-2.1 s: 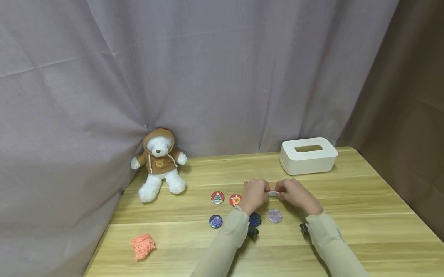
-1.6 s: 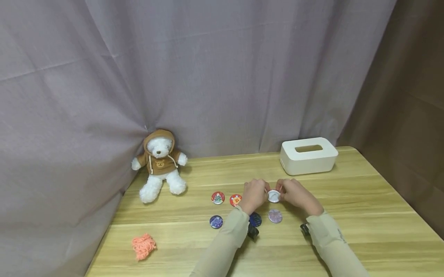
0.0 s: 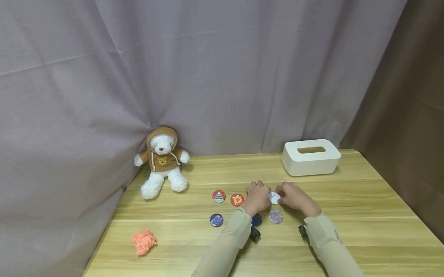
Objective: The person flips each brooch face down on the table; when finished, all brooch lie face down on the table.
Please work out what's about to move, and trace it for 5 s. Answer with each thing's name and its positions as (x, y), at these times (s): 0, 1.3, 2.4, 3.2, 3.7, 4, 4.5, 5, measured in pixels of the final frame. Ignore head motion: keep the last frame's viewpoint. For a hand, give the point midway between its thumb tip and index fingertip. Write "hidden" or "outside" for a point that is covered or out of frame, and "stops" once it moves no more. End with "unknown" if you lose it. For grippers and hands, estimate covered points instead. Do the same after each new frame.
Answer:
left hand: (275, 200) (263, 192) (257, 200) (258, 191) (258, 191) (258, 193) (257, 197) (253, 198)
right hand: (284, 198) (266, 195) (265, 200) (266, 192) stops

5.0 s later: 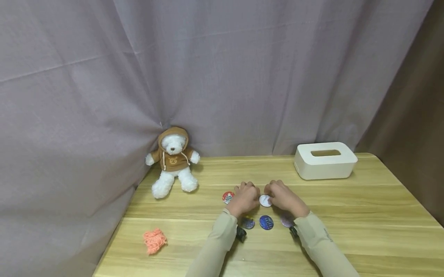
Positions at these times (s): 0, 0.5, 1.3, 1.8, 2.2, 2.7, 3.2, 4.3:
left hand: (264, 201) (259, 193) (251, 203) (252, 203) (250, 203) (249, 195) (251, 196) (251, 200)
right hand: (274, 197) (266, 194) (261, 203) (262, 202) (261, 202) (259, 196) (259, 195) (256, 199)

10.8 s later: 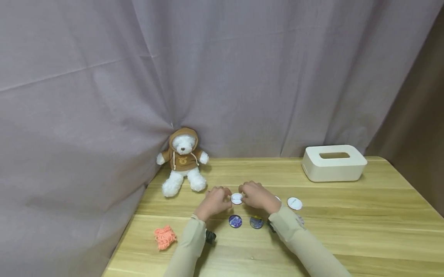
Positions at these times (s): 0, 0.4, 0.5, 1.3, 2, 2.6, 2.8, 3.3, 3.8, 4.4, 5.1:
left hand: (238, 199) (237, 204) (237, 207) (235, 220) (236, 222) (237, 216) (238, 213) (238, 212) (240, 214) (240, 214) (250, 210)
right hand: (248, 195) (249, 202) (248, 206) (248, 221) (246, 221) (247, 217) (248, 215) (246, 212) (247, 212) (248, 213) (257, 209)

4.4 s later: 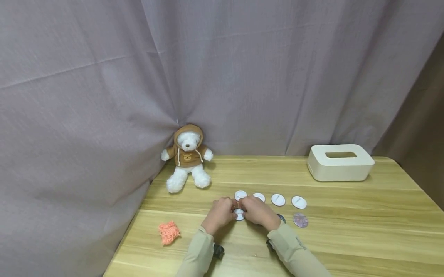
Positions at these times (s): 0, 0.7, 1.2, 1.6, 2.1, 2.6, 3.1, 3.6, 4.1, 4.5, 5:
left hand: (244, 212) (254, 208) (260, 217) (260, 219) (261, 220) (263, 218) (262, 213) (261, 212) (260, 214) stops
right hand: (251, 211) (261, 208) (273, 217) (273, 221) (273, 221) (271, 220) (271, 211) (270, 212) (270, 211) (271, 211) (272, 214)

